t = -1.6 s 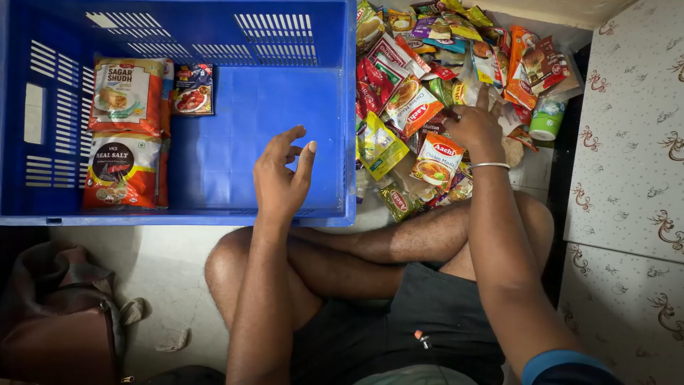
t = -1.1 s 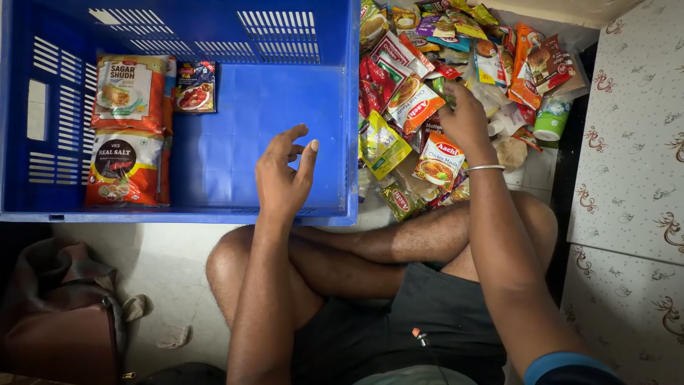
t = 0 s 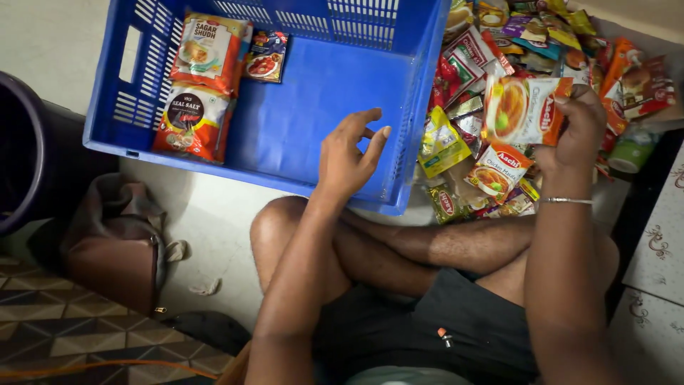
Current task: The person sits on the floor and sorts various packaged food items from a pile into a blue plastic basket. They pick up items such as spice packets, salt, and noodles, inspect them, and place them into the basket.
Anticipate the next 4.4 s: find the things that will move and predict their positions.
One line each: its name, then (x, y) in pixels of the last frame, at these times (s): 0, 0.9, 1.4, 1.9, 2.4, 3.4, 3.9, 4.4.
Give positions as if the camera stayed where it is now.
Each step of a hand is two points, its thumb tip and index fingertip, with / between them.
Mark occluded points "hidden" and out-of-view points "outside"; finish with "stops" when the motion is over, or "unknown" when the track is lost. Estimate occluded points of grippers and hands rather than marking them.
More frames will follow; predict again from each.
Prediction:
orange and white Aachi chicken masala packet: (526, 110) (438, 133) (346, 78) (290, 73) (308, 63) (300, 56) stops
left hand: (386, 130)/(379, 111) (411, 144)/(412, 140) (324, 97)/(324, 94) (273, 80)/(276, 81) (327, 118)/(330, 84) (325, 112)/(317, 71) (382, 218)/(375, 167) (396, 204)/(386, 186)
right hand: (562, 103)/(563, 99) (474, 141)/(468, 122) (469, 124)/(463, 124) (449, 143)/(448, 135) (452, 140)/(450, 134) (454, 138)/(453, 133) (471, 131)/(468, 120) (459, 144)/(470, 134)

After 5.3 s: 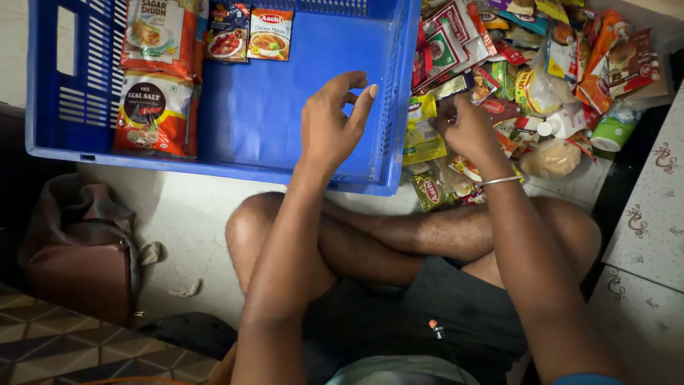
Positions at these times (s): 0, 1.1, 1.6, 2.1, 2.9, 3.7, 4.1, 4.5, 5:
yellow lime pickle packet: (423, 129) (447, 137) (410, 106) (416, 106) (428, 127) (312, 41) (318, 46) (314, 43) (315, 34)
left hand: (373, 89)/(361, 76) (418, 142)/(433, 110) (405, 112)/(412, 114) (403, 115)/(408, 109) (412, 133)/(413, 120) (279, 53)/(268, 48) (317, 73)/(322, 57) (307, 61)/(314, 49) (331, 55)/(328, 20)
right hand: (433, 120)/(443, 110) (483, 113)/(460, 103) (437, 146)/(428, 140) (456, 131)/(445, 117) (483, 109)/(466, 103) (454, 107)/(447, 107) (454, 110)/(448, 107) (454, 108)/(449, 107) (456, 106)/(457, 101)

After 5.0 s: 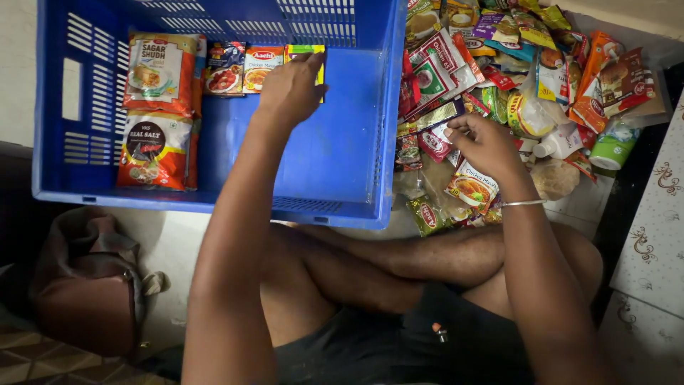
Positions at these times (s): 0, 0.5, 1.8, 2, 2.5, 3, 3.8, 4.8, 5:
red and white Teju egg masala packet: (437, 140) (437, 140) (451, 215) (445, 214) (415, 146) (423, 157) (415, 150) (411, 154) (410, 154)
left hand: (323, 89)/(320, 57) (361, 154)/(348, 130) (414, 207)/(414, 161) (414, 207)/(413, 178) (376, 153)/(373, 148) (398, 172)/(393, 153) (390, 163)/(388, 163) (381, 167)/(388, 160) (381, 168)/(388, 160)
right hand: (448, 135)/(449, 129) (438, 150)/(447, 146) (462, 183)/(469, 196) (463, 189)/(461, 201) (457, 154)/(438, 130) (442, 151)/(436, 132) (433, 158)/(426, 145) stops

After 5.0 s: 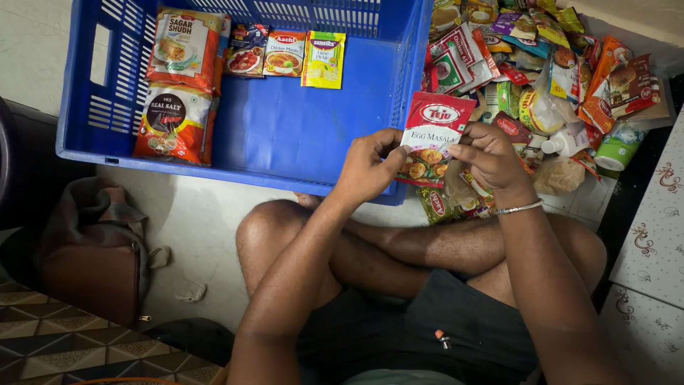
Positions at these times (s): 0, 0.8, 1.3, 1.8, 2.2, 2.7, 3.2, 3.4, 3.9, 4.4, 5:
red and white Teju egg masala packet: (433, 139) (301, 88) (336, 71) (367, 67) (367, 65) (361, 64) stops
orange Eastern chicken masala packet: hidden hidden hidden (488, 51) (488, 51) (488, 51) (488, 51) (488, 51) (482, 56) (491, 70) (473, 132)
left hand: (405, 149)/(411, 143) (287, 95)/(282, 90) (330, 78)/(320, 70) (357, 93)/(367, 73) (374, 119)/(380, 91) (412, 112)/(409, 72) (400, 135)/(391, 110) (398, 137)/(390, 112) (393, 134)/(383, 109) (392, 129)/(384, 103) (431, 153)/(430, 127)
right hand: (456, 149)/(445, 132) (440, 140)/(435, 134) (441, 149)/(442, 134) (450, 149)/(451, 136) (457, 145)/(459, 128) (452, 141)/(450, 126) (474, 106)/(482, 96) (492, 93)/(498, 75) (494, 90)/(492, 79) (536, 89)/(525, 76) (584, 126)/(539, 106)

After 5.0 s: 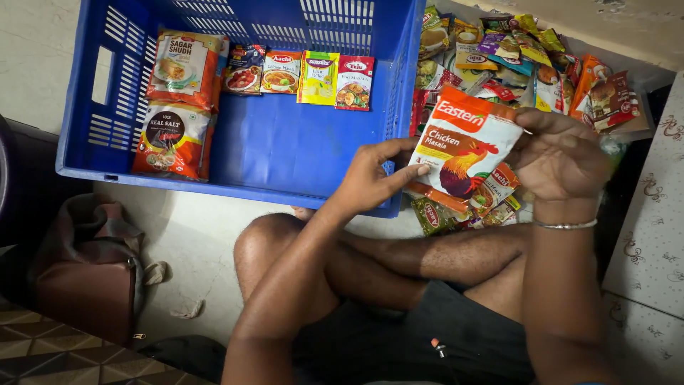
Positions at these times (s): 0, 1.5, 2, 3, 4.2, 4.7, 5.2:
orange Eastern chicken masala packet: (463, 148) (426, 126) (425, 128) (426, 131) (239, 130) (239, 134) (234, 128)
left hand: (423, 168)/(422, 143) (388, 140)/(401, 142) (384, 140)/(402, 138) (409, 150)/(406, 137) (215, 119)/(214, 117) (273, 180)/(259, 167) (279, 163)/(251, 135)
right hand: (568, 141)/(525, 122) (458, 144)/(445, 138) (457, 145)/(444, 144) (439, 154)/(435, 132) (433, 166)/(431, 151) (432, 166)/(431, 151) (430, 166)/(436, 146)

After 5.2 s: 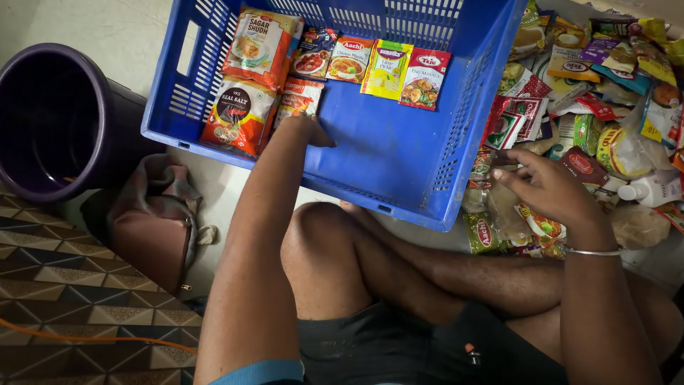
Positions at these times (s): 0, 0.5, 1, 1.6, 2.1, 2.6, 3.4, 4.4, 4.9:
orange and white Aachi chicken masala packet: (544, 221) (544, 221) (544, 221) (544, 221) (544, 221) (544, 221) (584, 166) (511, 142) (517, 136)
left hand: (334, 148)/(313, 116) (379, 89)/(365, 67) (457, 149)/(448, 126) (457, 151)/(451, 126) (457, 150)/(449, 126) (454, 150)/(445, 126) (477, 157)/(480, 142) (472, 146)/(473, 138) (484, 163)/(479, 154)
right hand: (496, 176)/(506, 155) (516, 167)/(523, 149) (514, 168)/(515, 155) (569, 151)/(571, 146) (583, 160)/(582, 150) (582, 168)/(595, 155) (572, 158)/(570, 148) (508, 172)/(503, 156) (502, 179)/(497, 160)

